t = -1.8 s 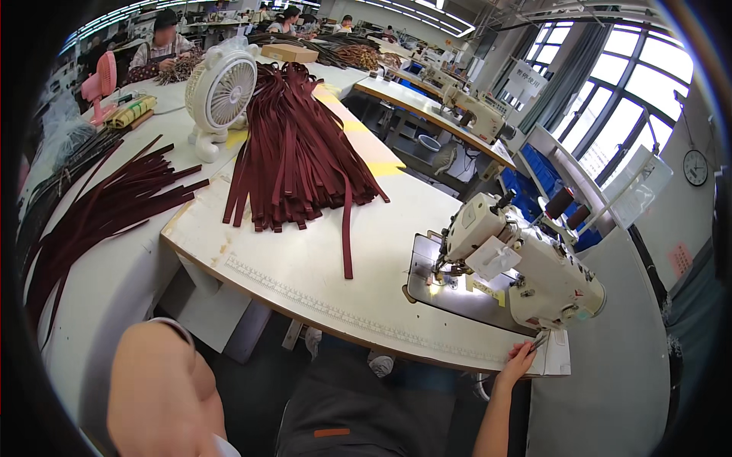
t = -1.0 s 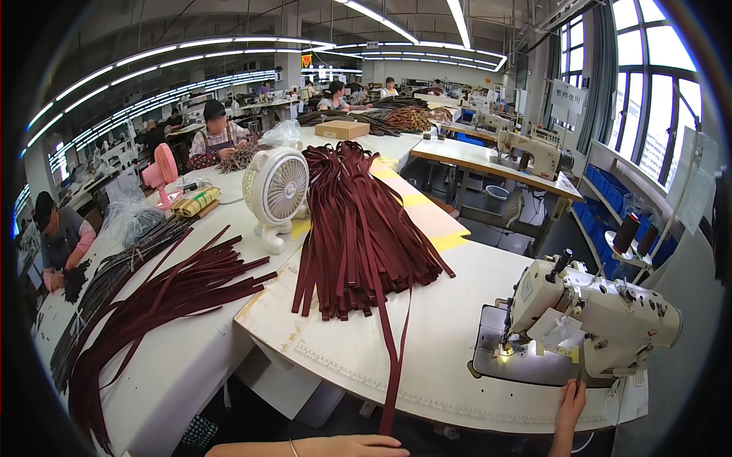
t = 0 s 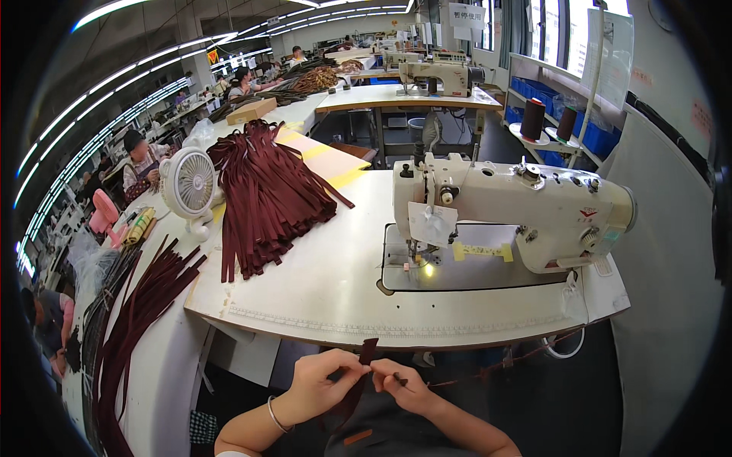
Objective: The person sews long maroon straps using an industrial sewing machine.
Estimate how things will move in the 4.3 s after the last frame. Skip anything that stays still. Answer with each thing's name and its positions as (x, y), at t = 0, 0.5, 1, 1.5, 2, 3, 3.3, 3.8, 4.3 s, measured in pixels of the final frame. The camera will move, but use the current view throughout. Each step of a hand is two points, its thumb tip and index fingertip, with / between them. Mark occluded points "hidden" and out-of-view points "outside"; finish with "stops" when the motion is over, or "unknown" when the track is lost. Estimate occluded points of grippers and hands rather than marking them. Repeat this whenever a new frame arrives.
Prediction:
long maroon strap: (355, 394) (415, 360) (415, 362) (400, 353) stops
dark metal thread snips: (399, 379) (423, 387) (427, 375) (606, 269) (622, 258) (641, 243) hidden hidden hidden
left hand: (362, 367)/(356, 359) (374, 276)/(373, 251) (407, 298)/(411, 271) (401, 284)/(409, 268) stops
right hand: (382, 381)/(362, 367) (407, 386)/(394, 387) (407, 377)/(391, 382) (594, 256)/(592, 249) (642, 211)/(639, 219) (639, 234)/(629, 231) (644, 200)/(645, 203) (641, 226)/(632, 229) (642, 205)/(642, 212)

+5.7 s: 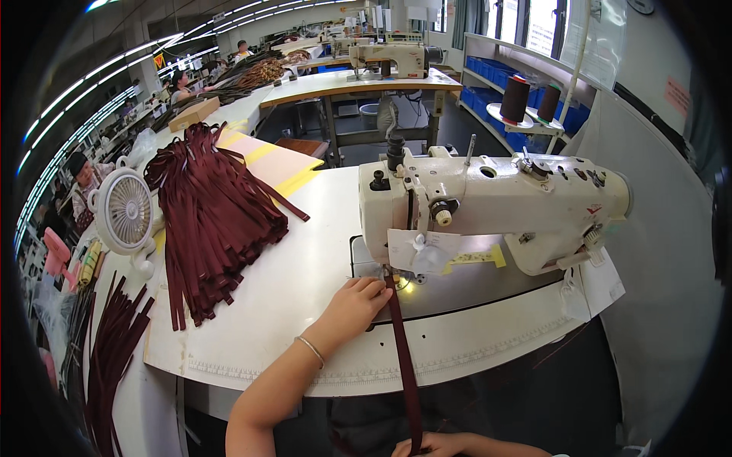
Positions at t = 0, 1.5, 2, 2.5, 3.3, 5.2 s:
long maroon strap: (408, 377) (406, 356) (406, 343) (406, 335) (404, 329) (401, 312)
right hand: outside (406, 431)/(400, 432) outside (408, 424)/(406, 427) outside (421, 423)/(408, 430)

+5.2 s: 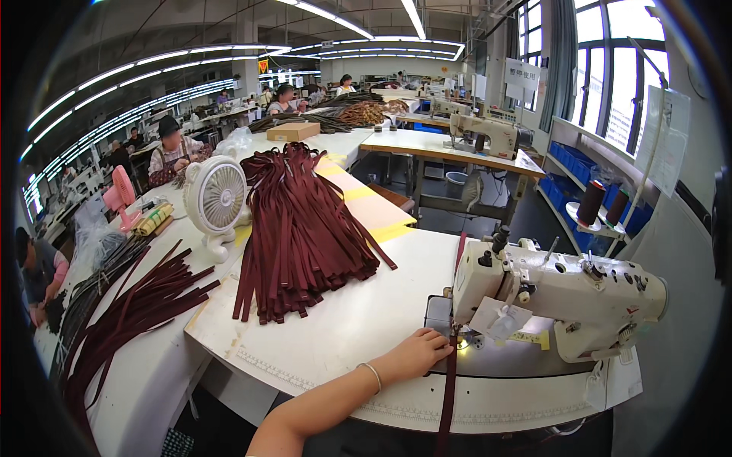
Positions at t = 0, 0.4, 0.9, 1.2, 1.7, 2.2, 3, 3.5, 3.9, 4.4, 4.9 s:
long maroon strap: (452, 368) (451, 366) (453, 364) (450, 369) (451, 362) (451, 356) (452, 338) (452, 335) (453, 331) (447, 295) (446, 282)
dark metal thread snips: hidden hidden (451, 448) outside (452, 425) (449, 411) (460, 373) (457, 380) (548, 392) hidden hidden
left hand: (434, 360)/(451, 349) (435, 359)/(451, 349) (435, 361)/(452, 350) (433, 359)/(450, 348) (431, 360)/(450, 350) (431, 361)/(450, 350) (435, 354)/(450, 347) (436, 356)/(449, 344) (441, 349)/(449, 341) (446, 327)/(448, 326) (447, 326)/(449, 322)
right hand: outside outside (431, 453)/(421, 448) (437, 454)/(434, 450) (465, 419)/(450, 398) (463, 405)/(452, 384) (469, 369)/(453, 354) (467, 374)/(457, 359) (547, 379)/(550, 358) (673, 284)/(675, 285) (670, 300)/(666, 303)

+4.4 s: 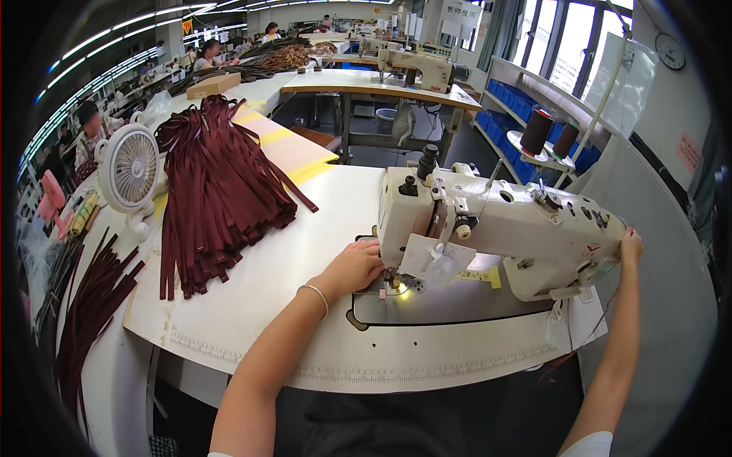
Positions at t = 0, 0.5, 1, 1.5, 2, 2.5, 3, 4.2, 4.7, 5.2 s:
long maroon strap: (376, 234) (373, 219) (325, 216) (331, 212) (327, 214) (336, 213) (328, 212) (331, 239) (340, 246) (279, 369)
dark metal thread snips: hidden hidden hidden hidden hidden hidden hidden hidden (466, 340) (405, 337)
left hand: (380, 269)/(383, 268) (380, 268)/(383, 263) (371, 289)/(381, 285) (371, 291)/(383, 289) (367, 290)/(383, 286) (373, 289)/(386, 283) (365, 288)/(382, 282) (391, 318)/(392, 306) (386, 328)/(383, 318) (376, 444)/(380, 432)
right hand: (630, 224)/(632, 225) (627, 239)/(622, 242) (627, 242)/(620, 247) (634, 236)/(630, 237) (627, 246)/(620, 249) (629, 240)/(624, 245) (628, 223)/(628, 225) (621, 264)/(615, 265) (457, 327)/(459, 320) (395, 337)/(384, 319)

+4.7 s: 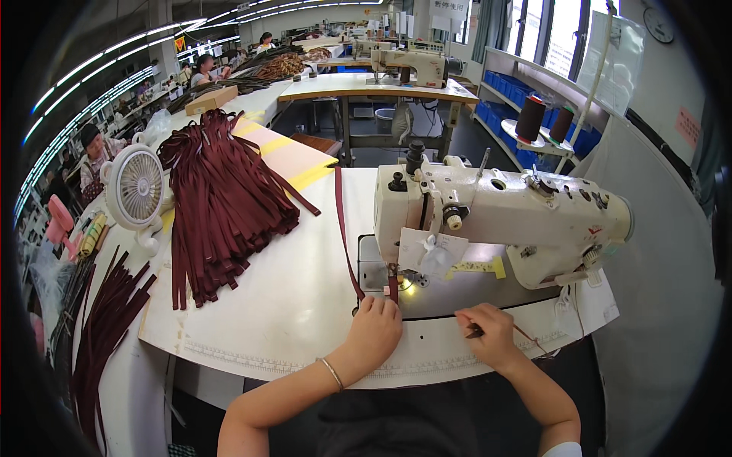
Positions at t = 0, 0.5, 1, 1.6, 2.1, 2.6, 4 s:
long maroon strap: (344, 246) (291, 367) (407, 361) (402, 361) (404, 353) (405, 350) (400, 333)
dark metal thread snips: (474, 331) (413, 331) (425, 340) (426, 341) (426, 342) (426, 342) (404, 400)
left hand: (395, 323)/(391, 313) (390, 439)/(393, 427) (398, 432)/(393, 422) (382, 408)/(387, 392) (257, 238)/(267, 228) (221, 247)/(223, 246) (342, 448)/(345, 430)
right hand: (464, 318)/(465, 311) (404, 332)/(392, 314) (429, 333)/(400, 328) (428, 332)/(401, 330) (428, 336)/(400, 332) (430, 335)/(401, 330) (382, 401)/(370, 391)

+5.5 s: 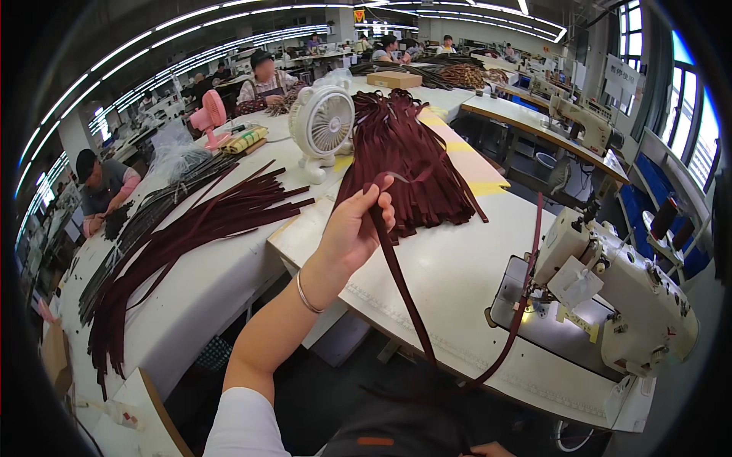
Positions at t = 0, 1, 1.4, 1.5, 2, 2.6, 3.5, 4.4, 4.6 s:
long maroon strap: (514, 331) (514, 331) (514, 331) (514, 331) (514, 331) (525, 313) (527, 312) (524, 321) (523, 319)
dark metal thread snips: hidden (474, 405) (473, 413) (474, 414) (484, 417) (517, 361) stops
right hand: outside (458, 412)/(450, 411) (456, 411)/(449, 405) (467, 394)/(457, 391) (474, 401)/(471, 396) (511, 356)/(510, 340) stops

